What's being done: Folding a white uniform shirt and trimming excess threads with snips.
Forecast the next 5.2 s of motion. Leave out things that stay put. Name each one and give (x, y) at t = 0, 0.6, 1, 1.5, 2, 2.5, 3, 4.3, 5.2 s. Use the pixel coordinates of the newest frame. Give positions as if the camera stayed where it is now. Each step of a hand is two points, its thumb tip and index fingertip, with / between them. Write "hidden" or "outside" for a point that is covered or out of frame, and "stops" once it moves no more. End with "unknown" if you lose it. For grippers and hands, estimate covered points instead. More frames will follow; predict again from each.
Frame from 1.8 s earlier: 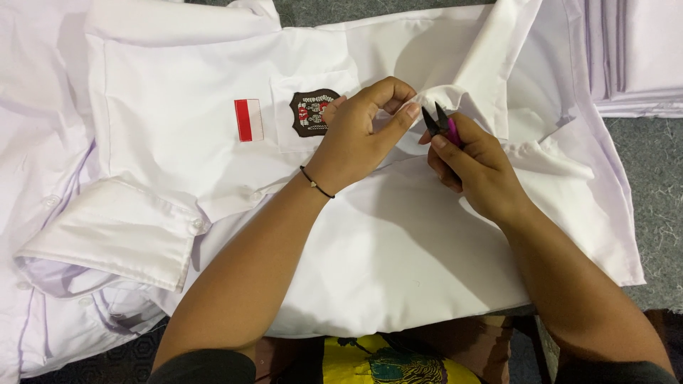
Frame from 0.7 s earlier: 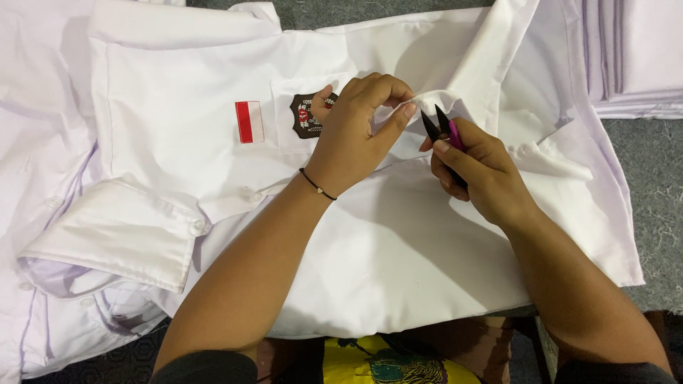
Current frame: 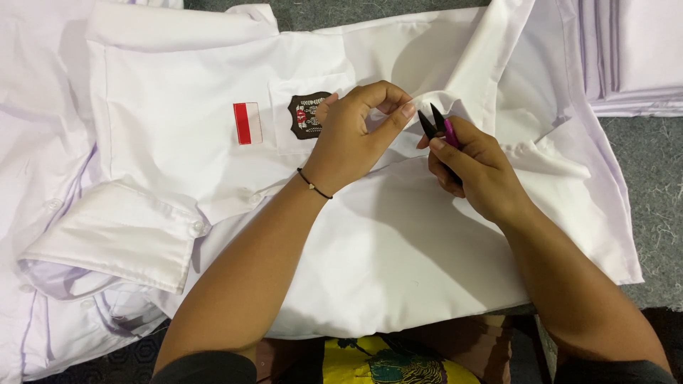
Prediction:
black and pink thread snips: (442, 131) (441, 131) (442, 131) (442, 132) (441, 133) (445, 138) (438, 139) (465, 138) (456, 136)
left hand: (413, 106)/(414, 109) (410, 106)/(414, 112) (408, 105)/(413, 112) (409, 105)/(412, 114) (410, 106)/(414, 114) (415, 112)/(418, 116) (415, 116)/(413, 117) (431, 127)/(427, 128) (432, 143)/(436, 118)
right hand: (437, 141)/(426, 150) (438, 138)/(428, 147) (437, 139)/(426, 143) (439, 138)/(429, 142) (437, 137)/(425, 144) (465, 121)/(429, 148) (452, 124)/(433, 155) (433, 132)/(441, 130) (442, 131)/(447, 136)

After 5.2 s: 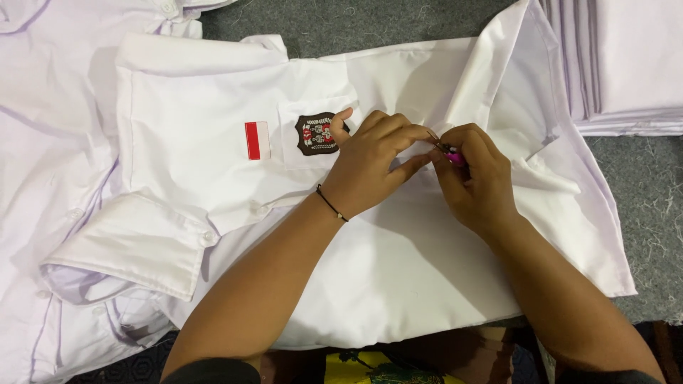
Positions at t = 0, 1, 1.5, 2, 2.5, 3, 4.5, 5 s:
black and pink thread snips: (451, 154) (463, 137) (446, 139) stops
left hand: (429, 160)/(433, 137) (407, 149)/(418, 144) (414, 133)/(424, 138) (418, 134)/(427, 135) (415, 135)/(426, 136) (418, 138)/(425, 136) (416, 131)/(425, 129) (416, 133)/(420, 132)
right hand: (438, 149)/(443, 154) (446, 139)/(446, 143) (458, 139)/(447, 132) (446, 144)/(444, 132) (443, 145)/(443, 135) (445, 144)/(446, 140) (454, 141)/(454, 139) (448, 144)/(452, 138)

